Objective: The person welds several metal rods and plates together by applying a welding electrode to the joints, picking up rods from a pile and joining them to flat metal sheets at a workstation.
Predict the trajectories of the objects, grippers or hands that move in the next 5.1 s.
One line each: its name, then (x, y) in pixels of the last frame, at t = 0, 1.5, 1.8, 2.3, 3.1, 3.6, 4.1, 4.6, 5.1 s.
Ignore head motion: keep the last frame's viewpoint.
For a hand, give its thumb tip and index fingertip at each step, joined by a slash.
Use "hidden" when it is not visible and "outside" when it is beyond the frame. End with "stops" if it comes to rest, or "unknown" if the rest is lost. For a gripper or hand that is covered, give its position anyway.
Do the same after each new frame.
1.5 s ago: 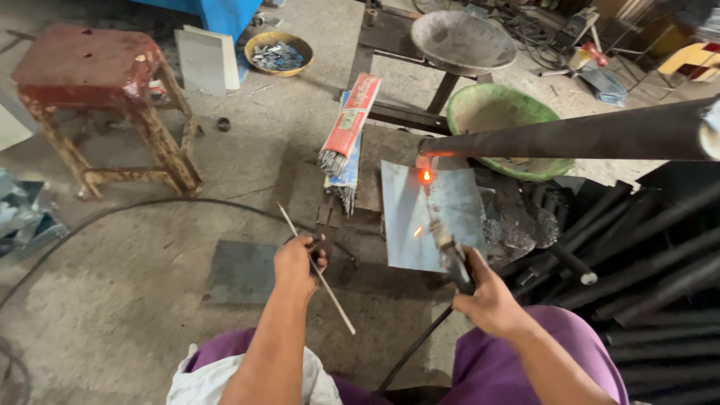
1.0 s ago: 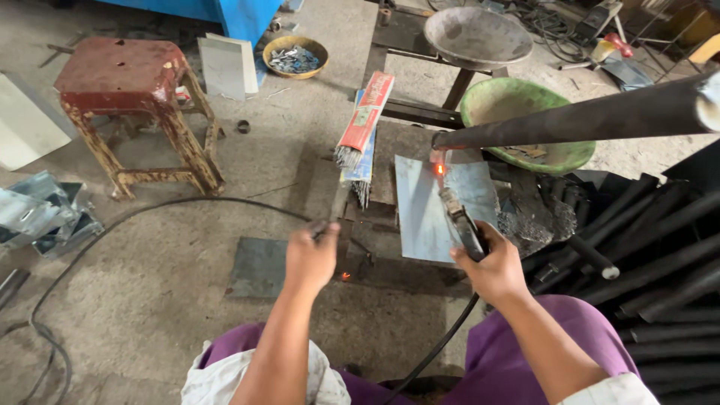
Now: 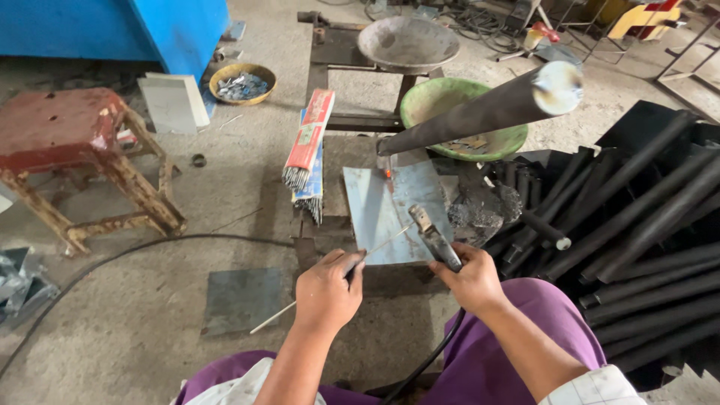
welding electrode holder with black cable: (435, 239) (421, 264) (416, 257) (423, 253) (450, 235) (451, 231) (455, 229) (434, 235) (424, 256)
thin welding electrode: (332, 278) (377, 204) (384, 206) (388, 201) hidden hidden (409, 181) (395, 183) (380, 199)
dark metal pipe with attached steel plate: (456, 123) (456, 123) (456, 123) (491, 112) (485, 116) (478, 121) stops
dark flat metal hand tool: (350, 270) (354, 257) (354, 258) (361, 247) (354, 251) (349, 252) (358, 260) stops
left hand: (359, 264)/(362, 254) (361, 253)/(362, 262) (362, 252)/(363, 265) (371, 244)/(371, 256) (368, 250)/(369, 258) (366, 252)/(366, 261) (372, 266)/(369, 267) stops
right hand: (432, 266)/(442, 255) (426, 287)/(428, 235) (420, 281)/(421, 229) (430, 277)/(435, 224) (432, 258)/(458, 214) (431, 253)/(451, 218) (426, 258)/(460, 216) (423, 266)/(443, 216) (424, 280)/(431, 233)

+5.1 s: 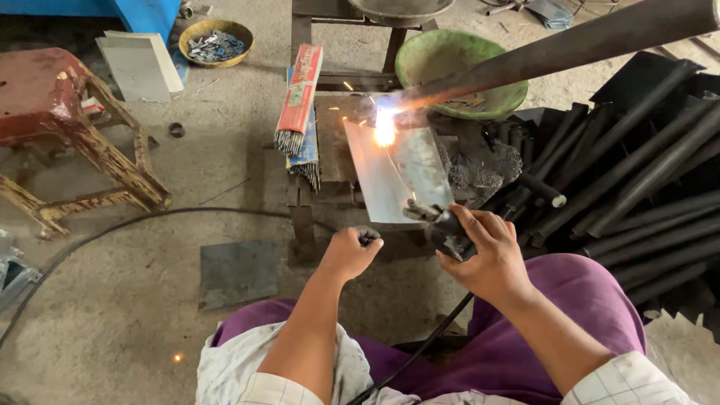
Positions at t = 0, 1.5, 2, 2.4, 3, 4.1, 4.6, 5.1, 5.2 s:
welding electrode holder with black cable: (444, 228) (441, 232) (438, 238) (436, 237) (507, 219) (509, 198) (501, 196) stops
thin welding electrode: (395, 169) (399, 181) (398, 184) (397, 187) (455, 152) (472, 152) stops
dark flat metal hand tool: (366, 235) (359, 247) (353, 247) (342, 241) (321, 230) (328, 242) stops
left hand: (381, 243)/(375, 239) (371, 254)/(367, 252) (367, 253)/(361, 246) (363, 254)/(347, 240) (355, 233)/(350, 247) (343, 245)/(348, 254) stops
right hand: (444, 253)/(453, 204) (441, 262)/(452, 212) (437, 266)/(447, 219) (436, 264)/(450, 222) (478, 241)/(513, 206) (477, 213)/(505, 197) (470, 217)/(495, 197) stops

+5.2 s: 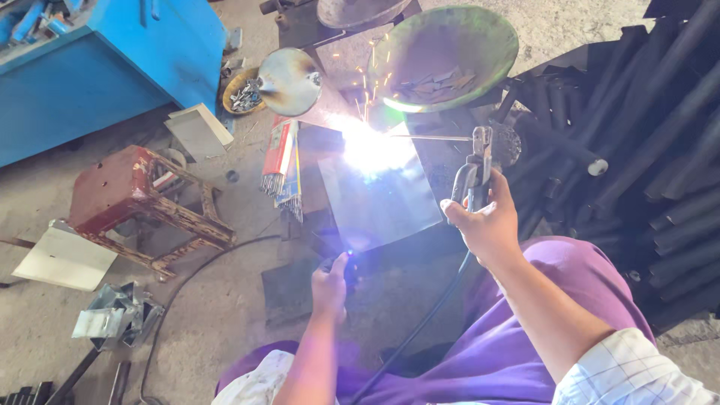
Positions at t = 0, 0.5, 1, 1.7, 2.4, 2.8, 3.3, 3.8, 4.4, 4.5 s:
welding electrode holder with black cable: (477, 171) (474, 170) (472, 170) (473, 171) (471, 172) (471, 171) (471, 174) (515, 175) (471, 206) (467, 207)
thin welding electrode: (428, 137) (425, 138) (423, 140) (426, 141) (425, 143) (422, 142) (419, 145) (457, 116) (412, 164) (401, 167)
dark metal pipe with attached steel plate: (316, 101) (316, 101) (316, 101) (316, 101) (316, 101) (316, 101) (316, 101) (348, 94) (228, 158) (230, 187)
dark flat metal hand tool: (328, 255) (323, 252) (323, 252) (322, 268) (315, 271) (290, 256) (266, 137) hidden hidden hidden
left hand: (344, 254)/(351, 257) (333, 258)/(341, 261) (338, 266)/(344, 269) (335, 270)/(334, 272) (331, 269)/(332, 276) (295, 250)/(289, 258) (307, 153)/(279, 122) (362, 112)/(366, 62) (160, 125)/(132, 115) (152, 173)/(128, 165)
right hand: (445, 204)/(474, 170) (444, 203)/(474, 172) (442, 203)/(470, 171) (444, 204)/(468, 172) (442, 205)/(465, 169) (442, 207)/(469, 172) (444, 209)/(469, 175) (472, 192)/(506, 175) (437, 238)/(472, 183) (434, 240)/(468, 184)

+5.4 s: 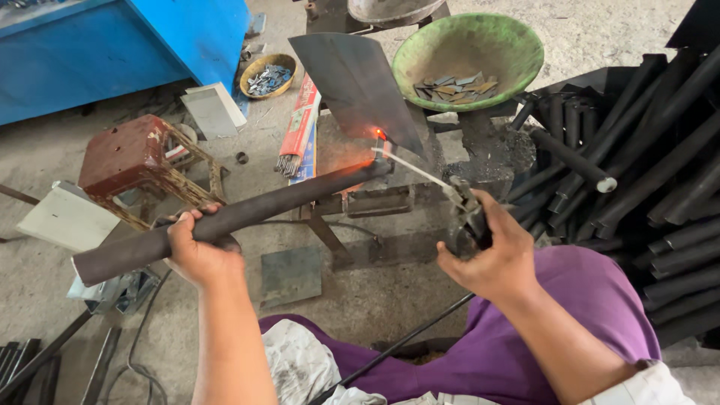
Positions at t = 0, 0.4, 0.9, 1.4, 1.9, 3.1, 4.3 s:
thin welding electrode: (412, 168) (418, 171) (424, 169) (421, 164) (422, 164) (419, 153) (422, 165)
right hand: (442, 245)/(470, 192) (444, 243)/(469, 190) (447, 240)/(479, 188) (448, 236)/(486, 182) (443, 232)/(471, 185) (444, 229)/(478, 177) (442, 233)/(471, 184)

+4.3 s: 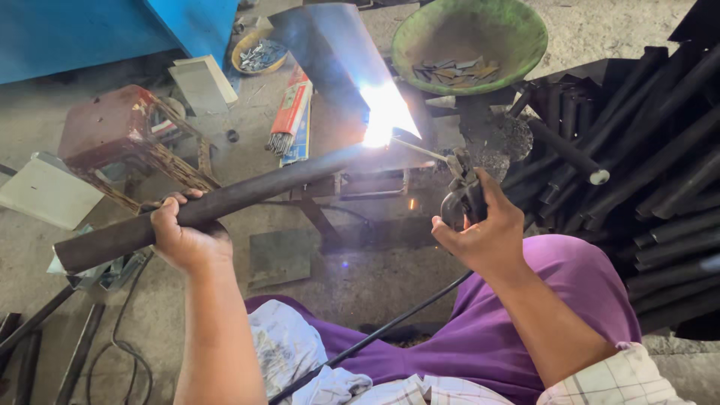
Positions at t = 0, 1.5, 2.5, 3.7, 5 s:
welding electrode holder with black cable: (466, 191) (471, 191) (463, 190) (488, 177) (473, 175)
thin welding electrode: (420, 149) (418, 138) (418, 149) (431, 132) (425, 139)
dark metal pipe with attached steel plate: (250, 191) (248, 190) (251, 192) (250, 188) (266, 176)
dark flat metal hand tool: (148, 207) (148, 210) (153, 208) hidden (194, 138)
left hand: (169, 204)/(163, 205) (169, 202)/(166, 203) (176, 203)/(175, 205) (192, 200)/(167, 193) (240, 173)/(215, 169)
right hand: (438, 218)/(469, 170) (438, 216)/(474, 171) (436, 218)/(456, 181) (449, 206)/(489, 159) (445, 204)/(476, 160)

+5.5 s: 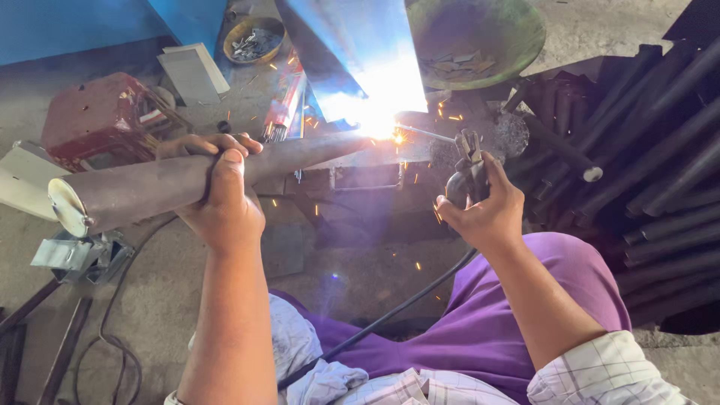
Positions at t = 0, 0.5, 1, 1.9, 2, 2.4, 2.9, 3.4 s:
welding electrode holder with black cable: (471, 170) (472, 171) (472, 174) (472, 184) (472, 184) (469, 188) (468, 195) (465, 197)
thin welding electrode: (425, 133) (424, 132) (426, 135) (429, 140) (429, 139) (427, 142) (428, 146) (427, 149)
dark metal pipe with attached steel plate: (259, 163) (259, 159) (256, 154) (251, 133) (252, 129) (252, 117) (252, 111) (264, 84)
left hand: (231, 155)/(204, 146) (229, 147)/(196, 142) (223, 137)/(191, 135) (212, 105)/(193, 105) (209, 99)/(193, 102) (215, 82)/(117, 63) (217, 76)/(167, 67) (224, 36)/(202, 36)
right hand: (441, 197)/(470, 158) (441, 199)/(469, 159) (442, 199)/(472, 160) (444, 209)/(473, 187) (443, 209)/(473, 188) (442, 212)/(471, 193) (438, 218)/(469, 197) (439, 220)/(468, 201)

